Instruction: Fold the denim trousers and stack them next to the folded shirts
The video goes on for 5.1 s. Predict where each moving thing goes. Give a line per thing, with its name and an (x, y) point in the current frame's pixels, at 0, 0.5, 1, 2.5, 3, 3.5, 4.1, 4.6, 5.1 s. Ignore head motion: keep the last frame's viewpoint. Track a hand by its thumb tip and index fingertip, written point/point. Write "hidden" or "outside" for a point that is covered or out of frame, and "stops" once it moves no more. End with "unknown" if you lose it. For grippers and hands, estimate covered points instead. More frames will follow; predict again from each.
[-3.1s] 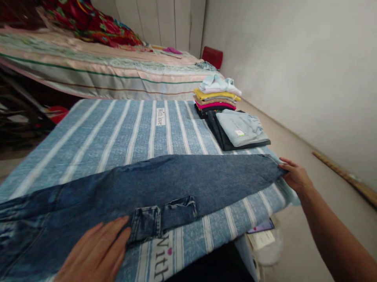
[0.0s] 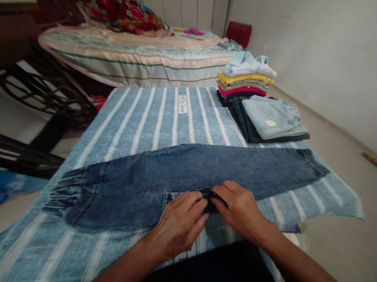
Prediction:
dark blue denim trousers: (183, 176) (182, 172) (181, 172) (184, 175) (185, 173) (185, 172) (185, 169) (185, 166) (186, 166)
left hand: (203, 213)/(209, 205) (204, 197)/(207, 199) (203, 194)/(203, 198) (205, 204)/(211, 197) (217, 195)/(221, 199) (218, 192)/(218, 200) (213, 195)/(217, 199) (214, 194)/(217, 200) (216, 192)/(213, 198)
right hand: (217, 199)/(212, 196) (217, 191)/(214, 198) (217, 189)/(218, 197) (217, 204)/(222, 202) (220, 204)/(220, 199) (222, 202)/(221, 199) (220, 202)/(218, 200) (221, 202)/(218, 202) (221, 204)/(219, 203)

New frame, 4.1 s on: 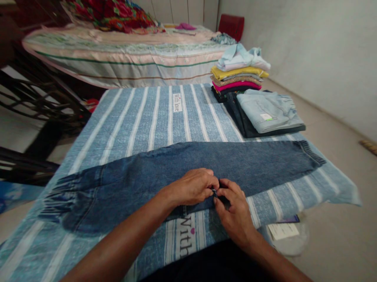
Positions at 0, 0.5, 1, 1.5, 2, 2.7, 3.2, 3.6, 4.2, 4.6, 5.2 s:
dark blue denim trousers: (181, 168) (182, 166) (182, 165) (184, 164) (184, 170) (185, 170) (185, 169) (185, 170) (186, 169) (188, 173) (189, 177)
left hand: (210, 193)/(215, 196) (212, 191)/(214, 197) (214, 190)/(211, 195) (214, 189)/(215, 192) (206, 192)/(213, 189) (210, 192)/(210, 197) (210, 188)/(208, 194) (210, 187)/(208, 191) (198, 193)/(200, 191) (192, 194)/(195, 192) (212, 222)/(212, 200)

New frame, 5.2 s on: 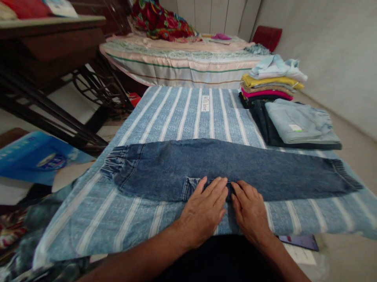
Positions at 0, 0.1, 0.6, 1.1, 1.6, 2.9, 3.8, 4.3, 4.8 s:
left hand: (226, 210)/(228, 191) (230, 214)/(232, 192) (232, 212)/(235, 193) (202, 208)/(203, 190) (200, 211)/(199, 189) (212, 182)/(214, 180) (225, 194)/(234, 189) (223, 199)/(235, 194) (227, 203)/(235, 194)
right hand: (235, 197)/(232, 185) (236, 197)/(232, 185) (232, 206)/(225, 187) (233, 207)/(224, 193) (236, 211)/(222, 199) (230, 204)/(217, 197) (238, 209)/(227, 199) (244, 203)/(238, 198) (239, 201)/(234, 197)

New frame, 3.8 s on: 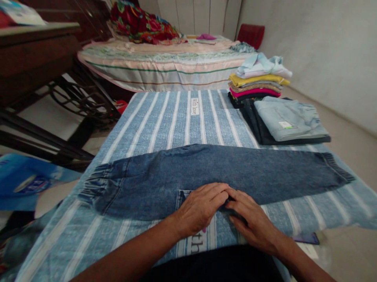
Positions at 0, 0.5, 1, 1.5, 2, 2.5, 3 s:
left hand: (221, 205)/(230, 198) (219, 210)/(232, 202) (224, 213)/(232, 202) (226, 207)/(233, 199) stops
right hand: (236, 218)/(224, 208) (242, 211)/(235, 206) (236, 209)/(231, 205) (236, 206)/(233, 207) stops

